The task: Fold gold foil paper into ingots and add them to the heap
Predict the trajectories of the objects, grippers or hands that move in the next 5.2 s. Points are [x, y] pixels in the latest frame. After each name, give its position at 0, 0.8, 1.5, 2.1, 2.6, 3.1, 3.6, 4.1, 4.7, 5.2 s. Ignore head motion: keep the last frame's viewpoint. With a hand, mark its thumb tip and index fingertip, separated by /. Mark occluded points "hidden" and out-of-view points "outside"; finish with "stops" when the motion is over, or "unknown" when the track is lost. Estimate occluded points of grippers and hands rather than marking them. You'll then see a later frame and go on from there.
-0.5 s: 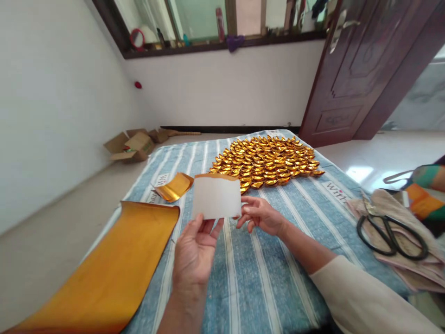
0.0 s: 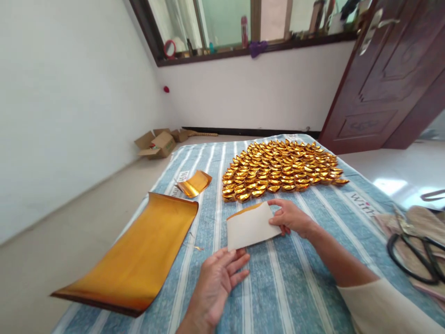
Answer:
small gold foil sheet with white back: [252, 226] [267, 231] [264, 226] stops
left hand: [238, 252]/[236, 248] [260, 259]/[261, 247] [257, 248]/[262, 239] [260, 247]/[267, 227] [278, 268]/[274, 239] [275, 263]/[273, 235] [276, 261]/[273, 234] [276, 260]/[273, 233] [276, 265]/[275, 235] [276, 264]/[275, 233]
right hand: [269, 223]/[265, 206] [284, 233]/[279, 229] [288, 231]/[294, 241] [281, 225]/[289, 237] [281, 225]/[282, 233] [282, 224]/[290, 230] [282, 224]/[289, 230] [282, 224]/[291, 229] [274, 228]/[279, 232] [275, 229]/[284, 229]

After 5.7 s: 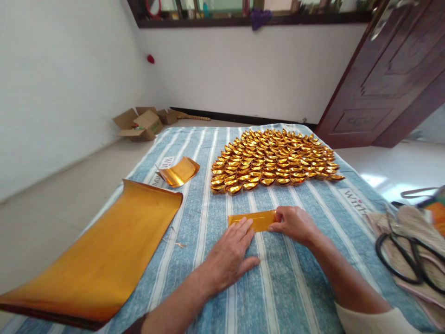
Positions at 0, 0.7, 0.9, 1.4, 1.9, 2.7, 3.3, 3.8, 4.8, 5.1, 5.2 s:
small gold foil sheet with white back: [255, 221] [253, 222] [253, 222] [260, 221] [269, 218] [264, 218] [264, 218] [266, 217] stops
left hand: [255, 260]/[256, 232] [231, 258]/[238, 237] [230, 259]/[239, 238] [240, 265]/[247, 242] [251, 261]/[257, 239] [243, 255]/[253, 240] [245, 240]/[251, 232] [250, 234]/[252, 233] [246, 228]/[249, 231] stops
right hand: [270, 226]/[279, 226] [276, 226]/[282, 226] [278, 225]/[283, 226] [285, 221]/[291, 223] [299, 210]/[304, 214] [261, 231]/[264, 233] [259, 229]/[265, 234] [260, 229]/[267, 239] [263, 233]/[267, 243] [265, 236]/[272, 242] [267, 236]/[273, 241]

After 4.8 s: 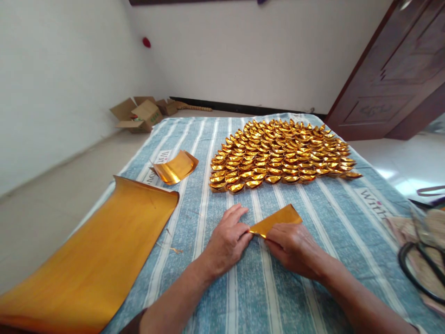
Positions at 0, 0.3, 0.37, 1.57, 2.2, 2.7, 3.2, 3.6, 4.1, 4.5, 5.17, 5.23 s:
left hand: [249, 233]/[251, 235] [250, 231]/[250, 236] [250, 231]/[250, 236] [249, 230]/[247, 236] [249, 229]/[247, 236] [249, 229]/[247, 236] [250, 229]/[247, 236] [249, 229]/[247, 236] [248, 228]/[246, 235] [244, 226]/[242, 232] [270, 264]/[267, 236] [268, 264]/[266, 236]
right hand: [268, 238]/[273, 249] [270, 241]/[277, 248] [272, 241]/[278, 247] [273, 233]/[280, 243] [274, 233]/[280, 244] [274, 234]/[275, 241] unknown

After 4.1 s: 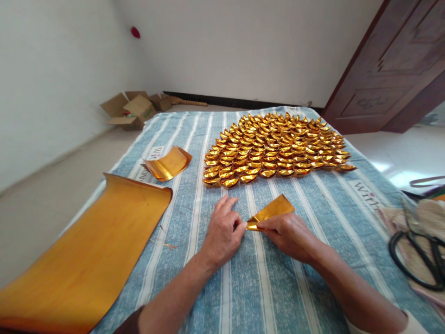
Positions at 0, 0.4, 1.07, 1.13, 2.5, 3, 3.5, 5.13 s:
small gold foil sheet with white back: [271, 212] [270, 212] [271, 211] [270, 211] [267, 216] [268, 216] [267, 213] [275, 220]
left hand: [242, 223]/[240, 230] [238, 221]/[236, 227] [263, 258]/[261, 230] [262, 257]/[260, 230] [266, 261]/[261, 232] [265, 259]/[261, 232] [263, 257]/[261, 230] [263, 252]/[260, 231]

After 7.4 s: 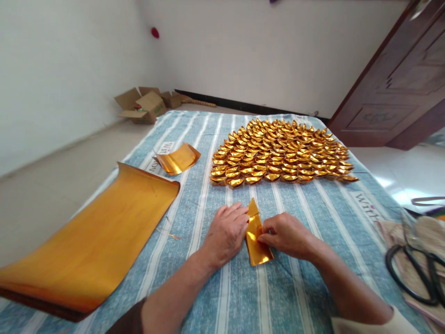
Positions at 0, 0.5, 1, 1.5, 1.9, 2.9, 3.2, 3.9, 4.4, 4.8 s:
small gold foil sheet with white back: [256, 237] [249, 238] [249, 239] [248, 233] [251, 217] [253, 211] stops
left hand: [246, 223]/[252, 222] [246, 224]/[256, 222] [246, 227]/[254, 224] [245, 231]/[254, 224] [245, 219]/[251, 215] [242, 227]/[249, 225] [242, 232]/[248, 224] [242, 221]/[248, 220] [241, 216]/[246, 218] [238, 215]/[241, 217]
right hand: [264, 236]/[267, 244] [262, 222]/[254, 228] [258, 251]/[254, 238] [252, 247]/[250, 238] [252, 234]/[253, 224] [253, 228]/[256, 220] [254, 223]/[259, 222] [261, 221]/[259, 224] [259, 218]/[258, 221] [257, 216]/[259, 223]

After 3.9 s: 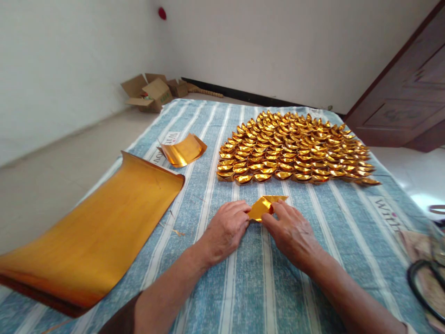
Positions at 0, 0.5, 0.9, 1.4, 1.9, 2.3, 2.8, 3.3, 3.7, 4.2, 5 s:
left hand: [249, 221]/[256, 220] [248, 215]/[253, 218] [245, 213]/[248, 216] [264, 247]/[266, 230] [266, 258]/[264, 228] [265, 258]/[265, 227] [265, 258]/[265, 226] [265, 258]/[266, 226] stops
right hand: [269, 221]/[267, 224] [267, 218]/[265, 221] [264, 216]/[267, 222] [266, 217]/[265, 223] [265, 218]/[265, 223] [265, 217]/[264, 223] [265, 217]/[265, 224] [266, 217]/[265, 224] [265, 219]/[264, 221] [273, 230]/[259, 219] [271, 230]/[258, 216]

